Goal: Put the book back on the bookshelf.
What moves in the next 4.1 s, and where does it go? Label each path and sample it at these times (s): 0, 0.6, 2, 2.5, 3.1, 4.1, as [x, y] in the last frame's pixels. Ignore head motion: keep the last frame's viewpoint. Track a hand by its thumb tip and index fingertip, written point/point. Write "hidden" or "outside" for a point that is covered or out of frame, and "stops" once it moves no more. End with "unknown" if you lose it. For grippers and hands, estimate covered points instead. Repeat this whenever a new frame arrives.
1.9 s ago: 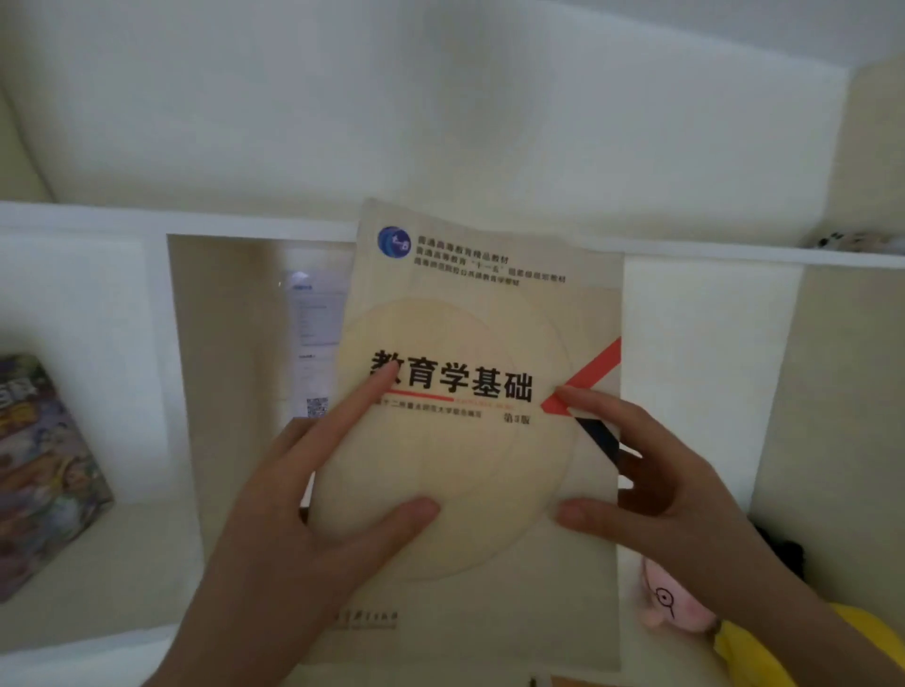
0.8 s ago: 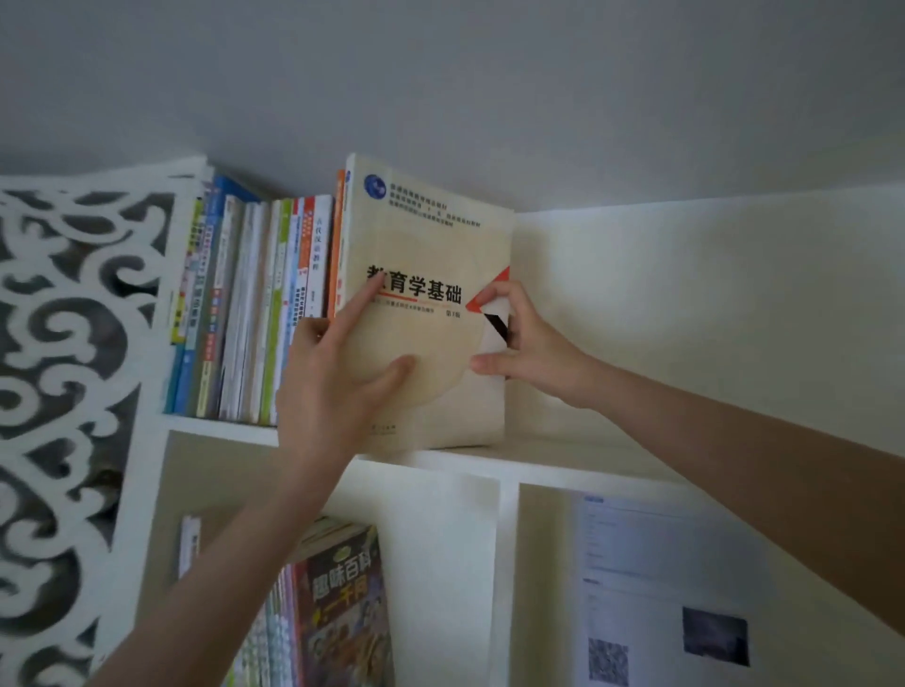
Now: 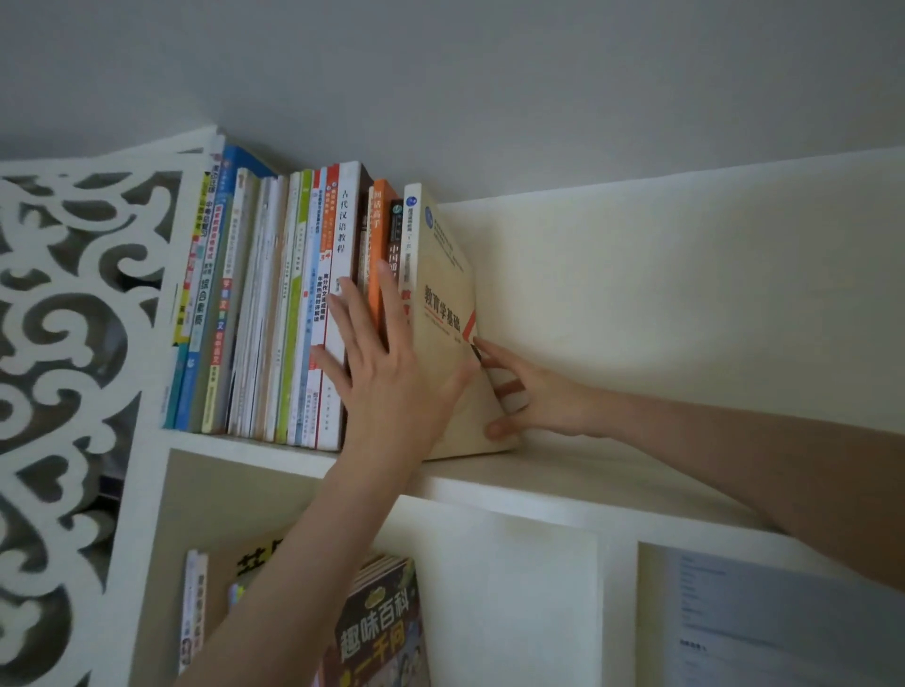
stack of books with cream cover: [441, 326] [433, 325] [586, 397] hidden hidden hidden
left hand: [479, 352]/[380, 262] [427, 420]/[424, 289] outside unknown
right hand: [492, 436]/[472, 344] [480, 453]/[484, 370] outside unknown

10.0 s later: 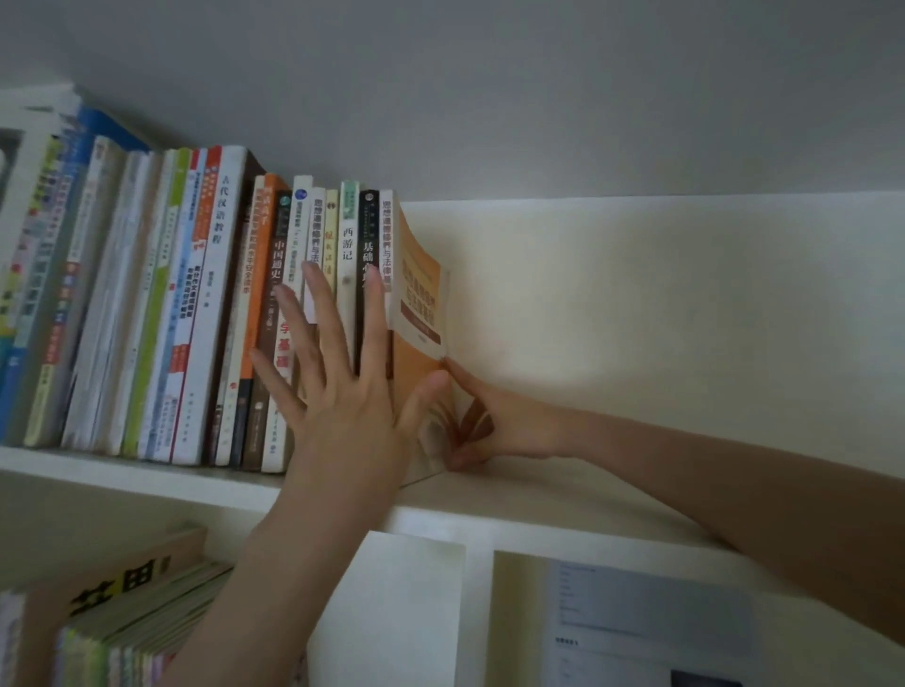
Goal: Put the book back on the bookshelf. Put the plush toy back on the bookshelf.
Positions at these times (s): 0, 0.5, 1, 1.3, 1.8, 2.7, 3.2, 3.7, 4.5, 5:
stack of books with orange and white cover: [385, 333] [384, 329] [348, 328] stops
left hand: [453, 366]/[361, 269] [431, 396]/[401, 281] [425, 380]/[427, 312] [700, 475]/[746, 415] outside unknown
right hand: [449, 464]/[444, 356] [432, 463]/[447, 356] [476, 470]/[482, 366] [662, 519]/[631, 399] outside unknown

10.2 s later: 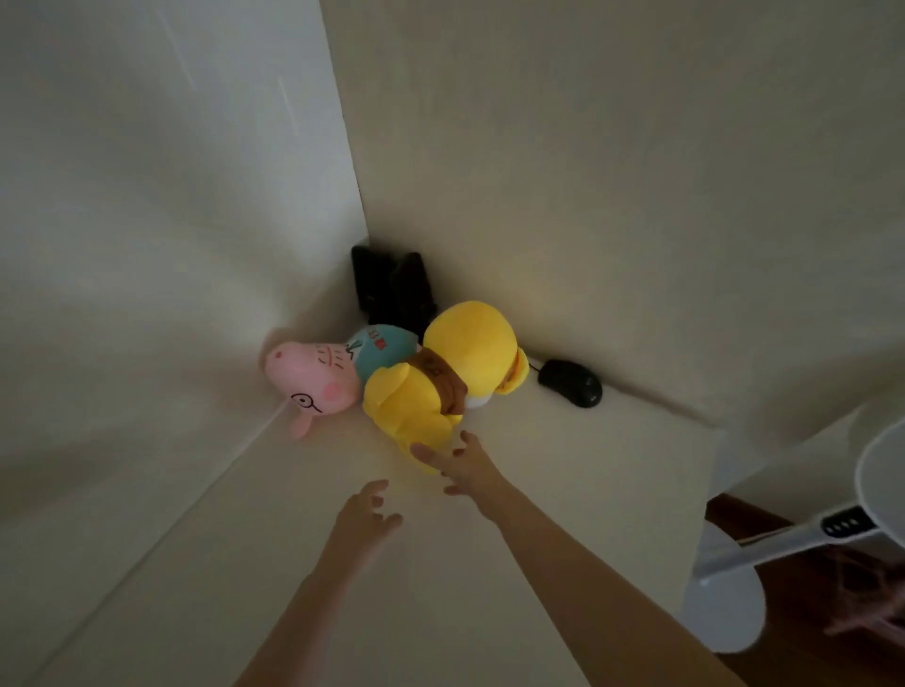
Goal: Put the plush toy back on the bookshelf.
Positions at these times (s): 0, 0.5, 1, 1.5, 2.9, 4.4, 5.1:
yellow plush dog: [443, 380] [445, 401] [402, 439] [337, 440] hidden hidden hidden
left hand: [397, 523]/[386, 487] [403, 417]/[364, 394] [393, 483]/[374, 440] outside/[317, 484] unknown
right hand: [413, 441]/[460, 430] [400, 449]/[448, 427] [382, 536]/[382, 497] [350, 626]/[398, 369] unknown

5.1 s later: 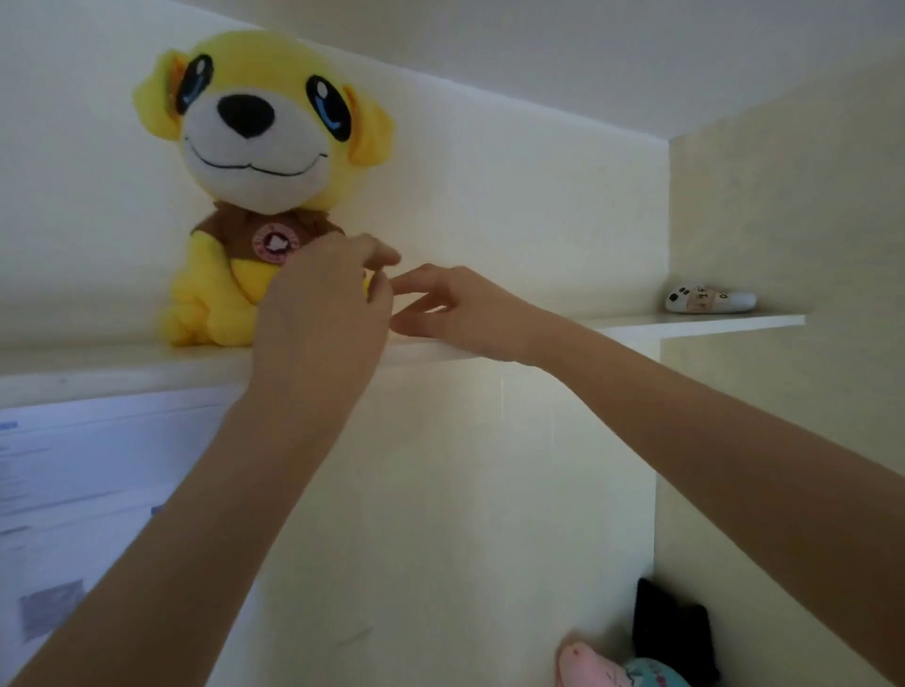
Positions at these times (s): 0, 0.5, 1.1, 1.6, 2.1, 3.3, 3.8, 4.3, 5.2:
pink plush pig in blue shirt: [615, 670] [615, 670] [615, 670] [660, 676] outside outside outside outside outside
left hand: [373, 263]/[392, 246] [588, 591]/[602, 557] outside outside outside outside outside outside outside
right hand: [390, 319]/[370, 300] [659, 595]/[652, 546] outside outside/[655, 654] outside outside outside outside outside

